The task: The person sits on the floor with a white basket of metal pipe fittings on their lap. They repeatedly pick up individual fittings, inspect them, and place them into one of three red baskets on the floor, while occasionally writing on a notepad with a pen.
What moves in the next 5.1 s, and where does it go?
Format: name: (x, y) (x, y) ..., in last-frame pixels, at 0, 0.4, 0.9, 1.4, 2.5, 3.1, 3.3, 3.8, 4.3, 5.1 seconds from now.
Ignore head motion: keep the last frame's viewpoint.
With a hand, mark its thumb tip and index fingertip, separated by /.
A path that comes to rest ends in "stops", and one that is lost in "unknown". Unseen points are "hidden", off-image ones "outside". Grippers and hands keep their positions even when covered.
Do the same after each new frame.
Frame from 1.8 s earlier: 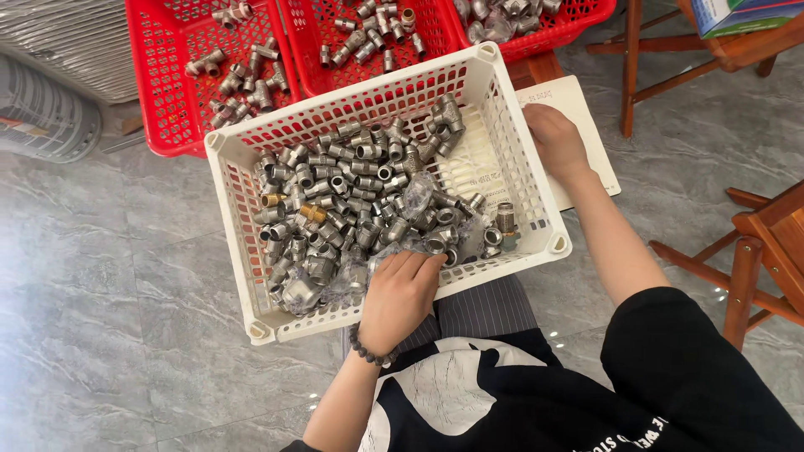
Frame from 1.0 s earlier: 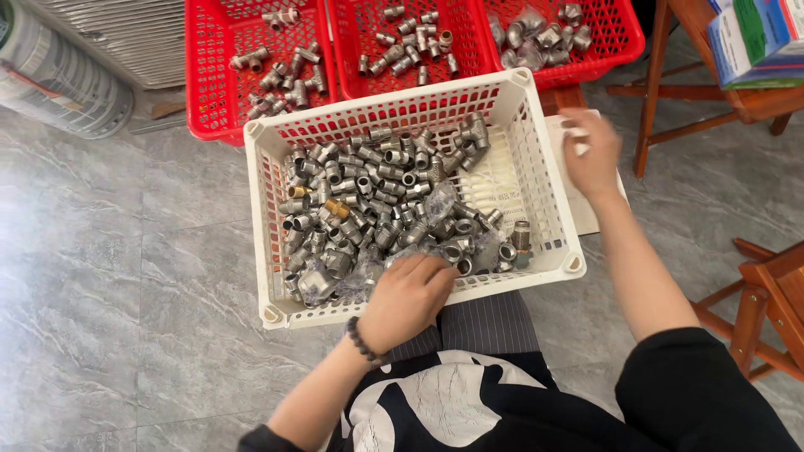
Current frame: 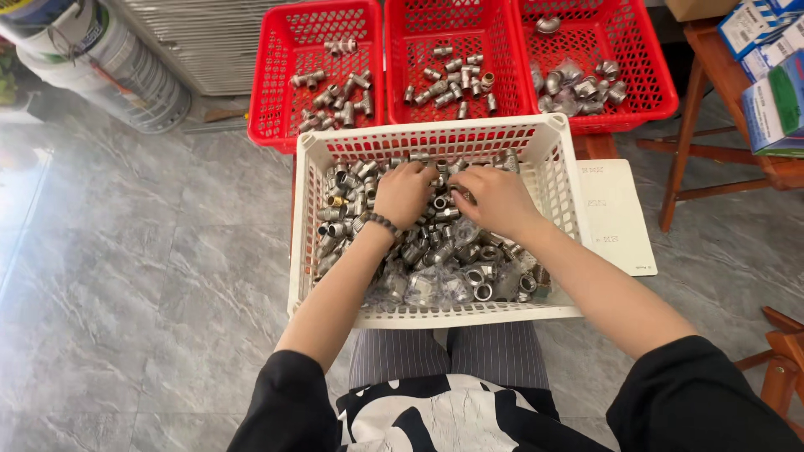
silver threaded tee fitting: hidden (471, 177) (458, 184) (463, 197) (467, 207) (463, 205) (455, 213) (467, 195) (482, 70) hidden
left hand: (431, 187)/(434, 176) (456, 190)/(461, 169) (450, 199)/(450, 170) (456, 207)/(449, 185) (477, 212)/(475, 190) (463, 204)/(459, 190) (461, 205)/(460, 195) (462, 205)/(454, 187) (455, 199)/(454, 183) (483, 251)/(474, 249)
right hand: (453, 194)/(451, 182) (467, 187)/(466, 157) (466, 195)/(468, 174) (468, 207)/(475, 190) (456, 212)/(462, 194) (457, 217)/(466, 198) (452, 220)/(460, 204) (478, 199)/(478, 180) (493, 68)/(491, 65) (571, 188)/(582, 176)

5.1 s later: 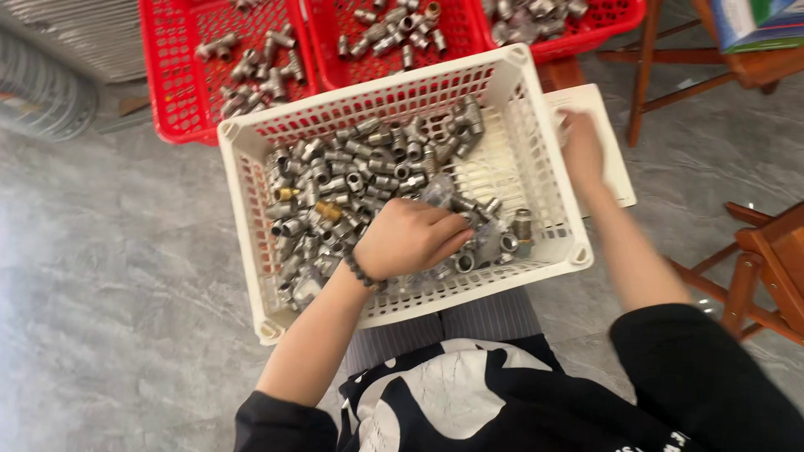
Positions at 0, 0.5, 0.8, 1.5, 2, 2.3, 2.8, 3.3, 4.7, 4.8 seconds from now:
blue and clear pen: hidden (602, 105) (640, 129) (632, 131) (627, 112) (623, 111) (585, 132) (526, 162) stops
left hand: (467, 231)/(457, 229) (457, 224)/(452, 221) (455, 220)/(450, 218) (459, 221)/(450, 219) (457, 220)/(447, 218) (456, 218)/(446, 217) (454, 214)/(443, 213) (415, 169)/(414, 170) (397, 154)/(392, 139) (405, 158)/(399, 143)
right hand: (546, 129)/(557, 112) (597, 116)/(581, 102) (651, 100)/(625, 113) (590, 110)/(599, 117) (589, 88)/(598, 101) (588, 94)/(597, 104) (546, 123)/(539, 108) (475, 110)/(464, 96) (420, 187)/(406, 144) (426, 181)/(408, 143)

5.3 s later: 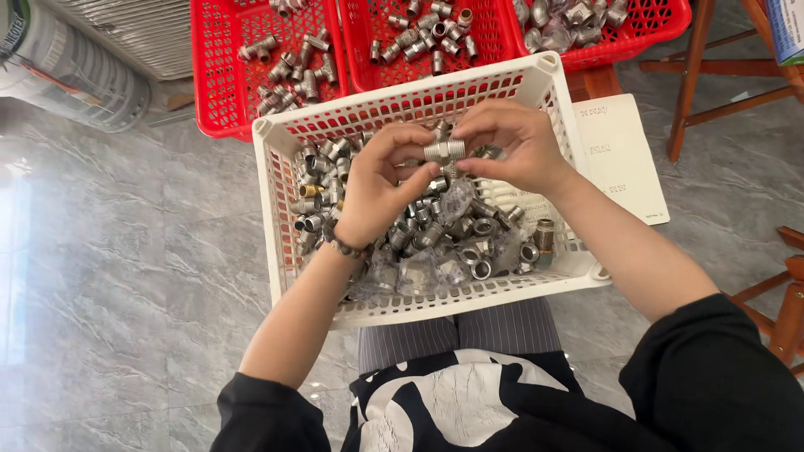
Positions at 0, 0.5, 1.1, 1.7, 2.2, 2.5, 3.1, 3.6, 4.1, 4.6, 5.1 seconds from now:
silver threaded tee fitting: (443, 148) (442, 168) (446, 181) (440, 200) (443, 174) (446, 175) (446, 171) (451, 151) (464, 10) hidden hidden
left hand: (432, 163)/(428, 134) (437, 177)/(438, 152) (440, 191)/(442, 168) (458, 206)/(445, 184) (440, 193)/(427, 163) (441, 197)/(425, 172) (441, 190)/(429, 169) (440, 186)/(427, 154) (468, 199)/(463, 193) (484, 255)/(461, 253) (493, 275)/(476, 275)
right hand: (455, 165)/(457, 130) (448, 182)/(452, 157) (445, 193)/(450, 172) (430, 203)/(439, 181) (453, 191)/(452, 160) (457, 189)/(457, 166) (454, 184)/(462, 163) (464, 158)/(464, 136) outside (590, 75)/(584, 68) (559, 144)/(558, 129)

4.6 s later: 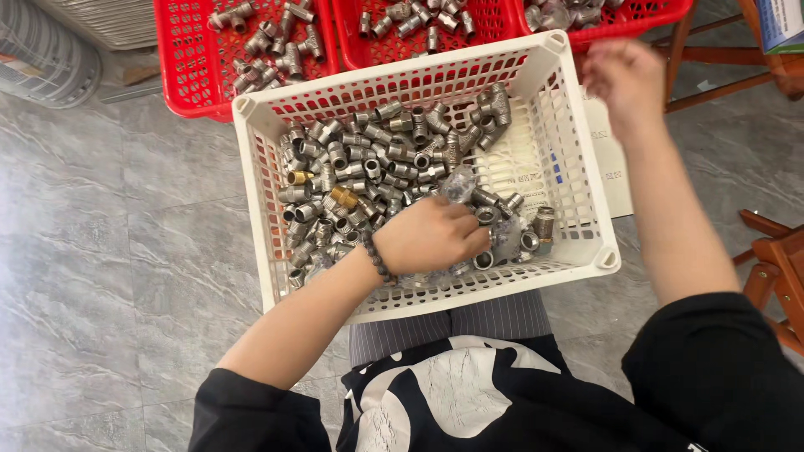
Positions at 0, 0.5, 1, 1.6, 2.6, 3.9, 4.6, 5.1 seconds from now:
blue and clear pen: (554, 161) hidden hidden (658, 94) (652, 108) hidden hidden hidden
left hand: (488, 244)/(464, 243) (498, 265)/(481, 265) (496, 259)/(476, 262) (494, 262)/(478, 257) (490, 259)/(470, 257) (412, 162)/(429, 148) (407, 166)/(423, 155) (428, 155)/(438, 143)
right hand: (594, 57)/(588, 49) (555, 128)/(555, 113) (566, 140)/(561, 131) (666, 71)/(646, 66) (613, 80)/(622, 97) (597, 99)/(590, 80) (593, 96)/(587, 85) (479, 125)/(476, 90)

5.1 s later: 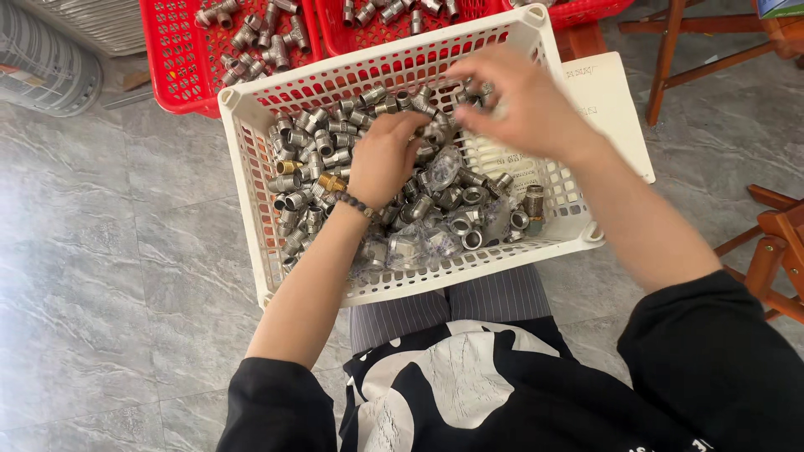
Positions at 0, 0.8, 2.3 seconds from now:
left hand: (418, 138)/(428, 126) (442, 148)/(443, 122) (447, 151)/(434, 128)
right hand: (465, 102)/(460, 67) (441, 152)/(447, 124) (448, 149)/(448, 126)

